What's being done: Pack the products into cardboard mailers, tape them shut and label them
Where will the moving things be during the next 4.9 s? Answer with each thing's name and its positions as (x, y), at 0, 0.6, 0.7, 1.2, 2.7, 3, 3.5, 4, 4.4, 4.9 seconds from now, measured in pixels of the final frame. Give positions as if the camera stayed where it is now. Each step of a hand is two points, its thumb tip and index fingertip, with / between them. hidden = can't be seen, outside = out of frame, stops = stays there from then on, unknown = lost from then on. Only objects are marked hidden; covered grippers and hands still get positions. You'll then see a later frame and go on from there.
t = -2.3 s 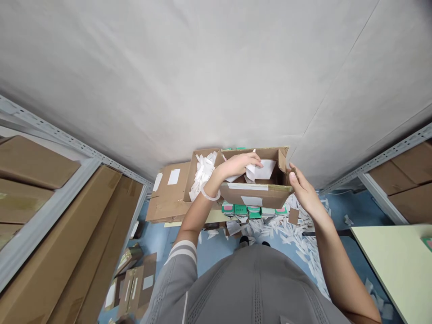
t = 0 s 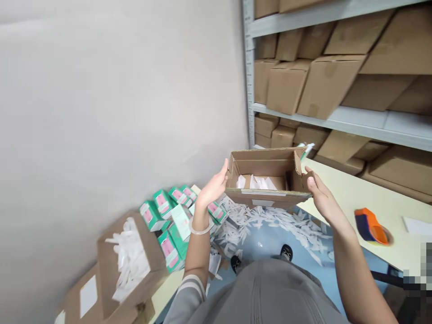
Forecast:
brown cardboard mailer box: (265, 179) (353, 175) (354, 174) (340, 181) (339, 184) stops
bunch of white packing paper: (257, 183) (342, 174) (341, 172) (331, 178) stops
green and pink product box: (304, 149) (304, 149) (304, 149) (304, 149) (303, 150) (299, 150) (299, 153) (300, 146) (326, 135) (373, 155)
left hand: (228, 177)/(227, 160) (322, 156)/(324, 142) (321, 158)/(323, 144) (317, 166)/(321, 152) (305, 144)/(297, 135) (303, 150)/(299, 141) (298, 154)/(298, 149) unknown
right hand: (310, 179)/(305, 166) outside/(427, 171) (427, 183)/(420, 175) (393, 188)/(385, 184) (319, 141)/(324, 132) (303, 149)/(305, 137) (299, 154)/(299, 146) (301, 147)/(302, 141) (330, 136)/(332, 128) (375, 164)/(379, 147)

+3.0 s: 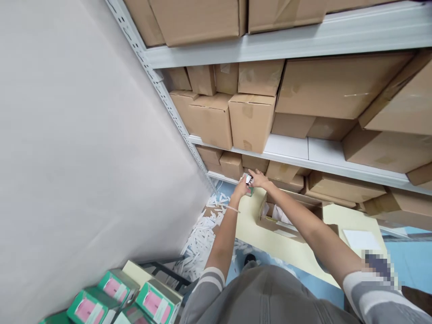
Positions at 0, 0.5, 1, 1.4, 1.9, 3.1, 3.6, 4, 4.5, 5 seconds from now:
green and pink product box: (248, 184) (249, 186) (247, 183) (265, 179) (311, 202) (296, 216) (297, 219) stops
right hand: (250, 187)/(249, 170) (248, 190)/(247, 179) (247, 186)/(247, 178) (268, 184)/(268, 173) (314, 213)/(312, 192) (307, 227)/(302, 211) (308, 216)/(307, 203) (336, 236)/(337, 218) (318, 231)/(338, 212) (301, 234)/(309, 210)

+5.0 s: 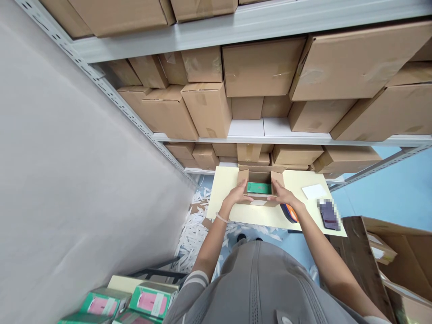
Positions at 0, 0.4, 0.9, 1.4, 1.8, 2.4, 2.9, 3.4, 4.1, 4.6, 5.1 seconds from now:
orange and blue tape dispenser: (289, 212) (289, 212) (289, 212) (289, 212) (289, 212) (296, 209) (293, 210) (289, 200) (281, 181) (260, 184) (262, 187)
left hand: (252, 201)/(246, 178) (248, 198)/(249, 188) (250, 184)/(247, 178) (249, 183)/(240, 171) (260, 174)/(257, 161) (257, 192)/(255, 180) (258, 192)/(255, 181) (258, 192)/(254, 181) (258, 190)/(256, 181) (245, 175)/(251, 176) (253, 180)/(254, 181)
right hand: (268, 198)/(272, 178) (267, 200)/(266, 184) (268, 185)/(271, 178) (270, 186)/(276, 177) (270, 185)/(276, 177) (284, 201)/(291, 194) (286, 218)/(294, 212) unknown

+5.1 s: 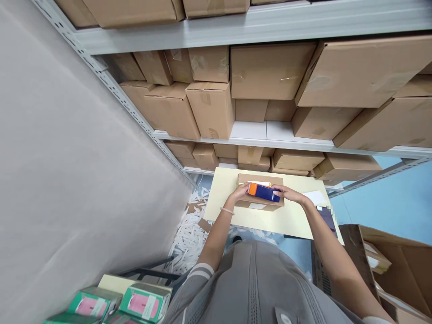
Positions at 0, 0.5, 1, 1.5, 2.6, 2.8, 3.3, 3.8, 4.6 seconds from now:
orange and blue tape dispenser: (264, 192) (265, 188) (261, 187) (262, 186) (260, 187) (259, 187) (264, 183) (320, 186) (295, 195)
left hand: (253, 184)/(254, 184) (253, 182)/(251, 185) (249, 178)/(246, 181) (231, 176)/(227, 181) (231, 193)/(228, 193) (235, 186)/(233, 179) (245, 189)/(244, 180) (245, 189)/(244, 179) (239, 199)/(230, 186)
right hand: (273, 193)/(268, 194) (272, 184)/(275, 192) (265, 181)/(274, 188) (263, 180)/(269, 186) (258, 180)/(264, 184) (258, 180)/(264, 184) (264, 177)/(270, 183) (317, 179)/(323, 183) (294, 188)/(299, 195)

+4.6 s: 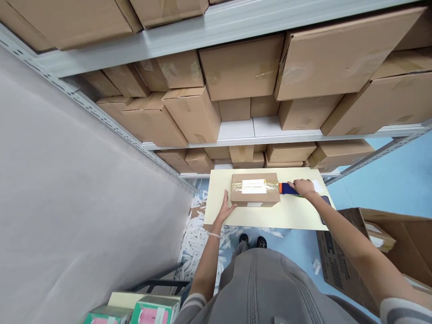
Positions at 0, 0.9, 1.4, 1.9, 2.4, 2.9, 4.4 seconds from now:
brown cardboard mailer box: (255, 189) (249, 194) (247, 191) (246, 189) stops
orange and blue tape dispenser: (291, 188) (287, 186) (281, 195) (281, 193) (294, 204) (286, 220) (285, 206)
left hand: (235, 200)/(226, 188) (227, 180)/(227, 189) (254, 196)/(252, 184) (273, 203)/(276, 194) (274, 200)/(275, 191) (276, 198)/(277, 189) (277, 195)/(277, 189)
right hand: (289, 182)/(295, 188) (279, 177)/(285, 182) (277, 187)/(277, 192) (283, 195)/(280, 189) (298, 205)/(295, 198) (288, 223)/(287, 214) (282, 204)/(279, 198)

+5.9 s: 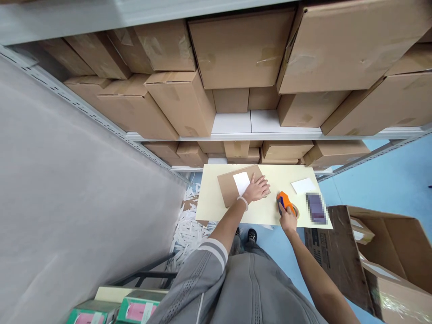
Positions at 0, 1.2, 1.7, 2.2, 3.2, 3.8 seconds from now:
right hand: (285, 217)/(280, 203) (301, 198)/(308, 192) (293, 188)/(303, 183) unknown

